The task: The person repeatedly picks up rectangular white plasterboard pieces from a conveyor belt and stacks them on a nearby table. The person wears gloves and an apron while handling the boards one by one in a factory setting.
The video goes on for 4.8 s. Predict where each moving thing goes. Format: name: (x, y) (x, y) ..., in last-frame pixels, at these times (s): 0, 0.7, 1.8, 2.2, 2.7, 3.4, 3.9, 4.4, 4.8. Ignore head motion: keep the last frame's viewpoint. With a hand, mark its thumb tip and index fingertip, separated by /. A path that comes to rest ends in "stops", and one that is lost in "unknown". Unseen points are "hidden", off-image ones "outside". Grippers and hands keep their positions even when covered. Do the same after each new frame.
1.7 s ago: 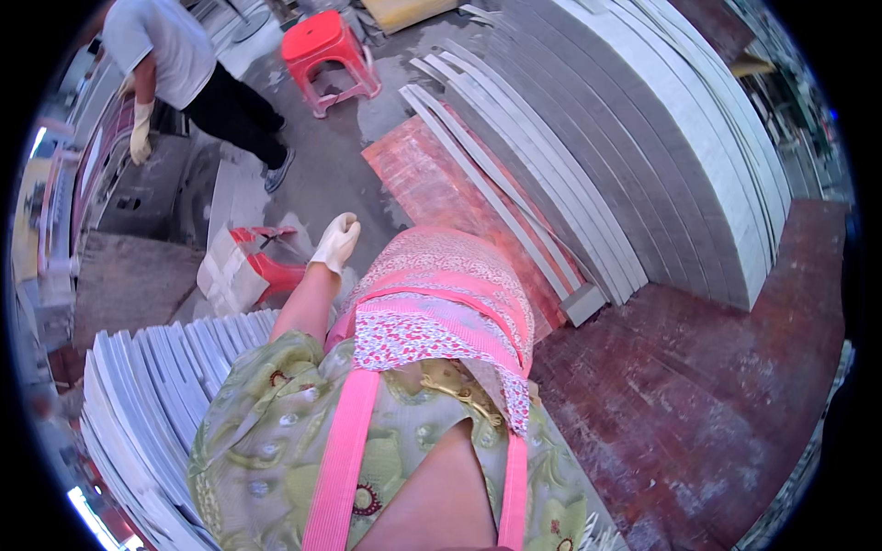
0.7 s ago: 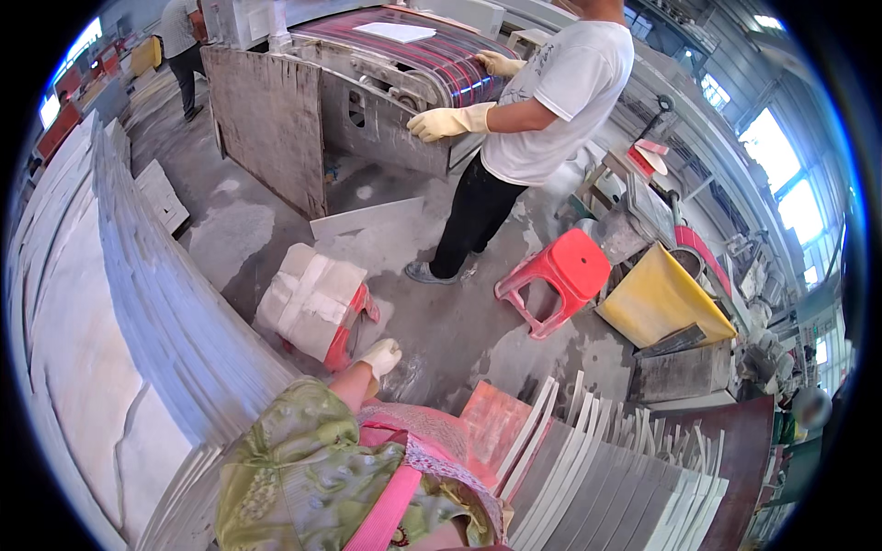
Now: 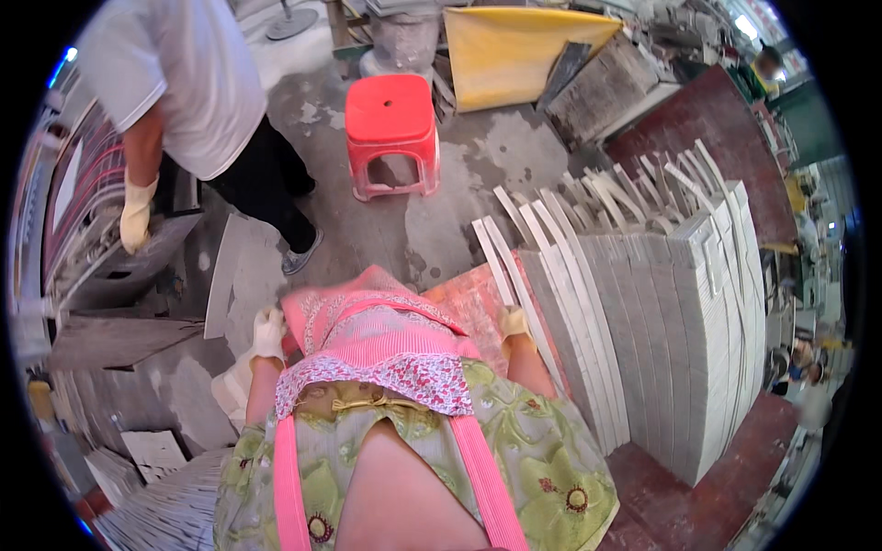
left hand: (275, 310)/(277, 310) (404, 115)/(401, 121) (499, 29)/(499, 34) outside outside outside outside outside outside
right hand: (499, 306)/(498, 307) (482, 345)/(476, 351) (579, 168)/(577, 169) (583, 156)/(577, 160) (602, 8)/(603, 12) outside outside outside outside

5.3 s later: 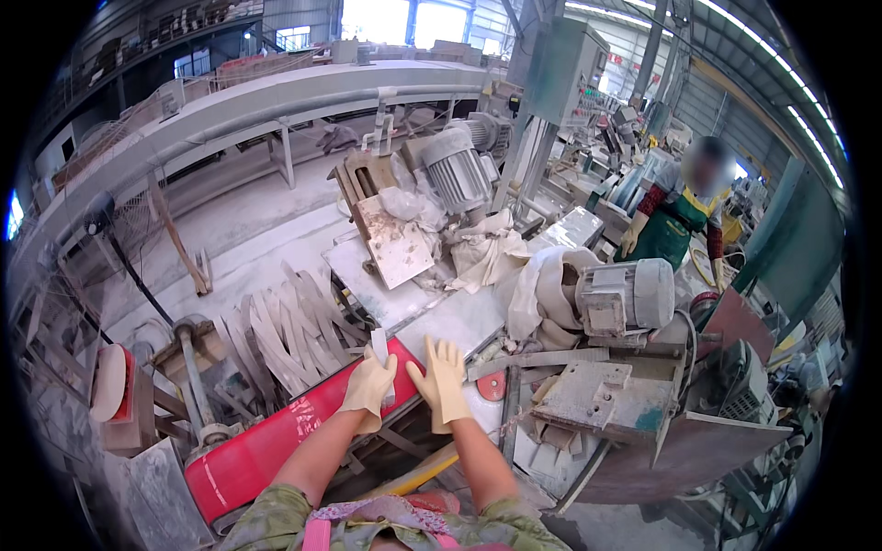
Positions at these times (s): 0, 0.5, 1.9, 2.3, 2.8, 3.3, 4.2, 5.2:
stack of small white boards: (382, 358) (381, 358) (378, 363) (374, 364) (374, 362) (372, 369) (381, 360) (305, 425)
left hand: (394, 356)/(367, 352) (391, 354)/(368, 351) (393, 361)/(369, 356) (390, 363)/(367, 355) (391, 367)/(370, 352) (384, 373)/(361, 357) (398, 364)/(375, 358) (308, 450)/(293, 400)
right hand: (415, 361)/(428, 340) (432, 347)/(427, 355) (446, 339)/(464, 313) (461, 320)/(458, 324) (429, 337)/(440, 326) (465, 321)/(475, 304) (385, 389)/(404, 373) (346, 394)/(342, 381)

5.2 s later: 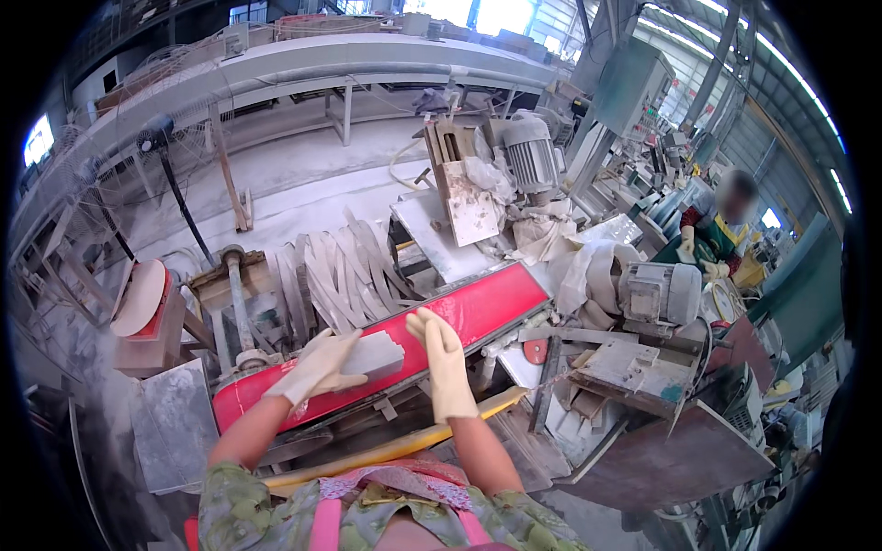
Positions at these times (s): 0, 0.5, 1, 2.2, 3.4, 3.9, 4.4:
stack of small white boards: (369, 357) (360, 357) (365, 362) (386, 359) (369, 333) stops
left hand: (363, 383)/(356, 332) (347, 364)/(311, 346) (346, 369)/(320, 349) (384, 378)/(383, 357) (388, 382)/(394, 353) (380, 381)/(390, 353) (367, 371)/(380, 344)
right hand: (424, 328)/(417, 318) (393, 342)/(390, 328) (399, 342)/(391, 332) (401, 346)/(399, 337) outside outside outside

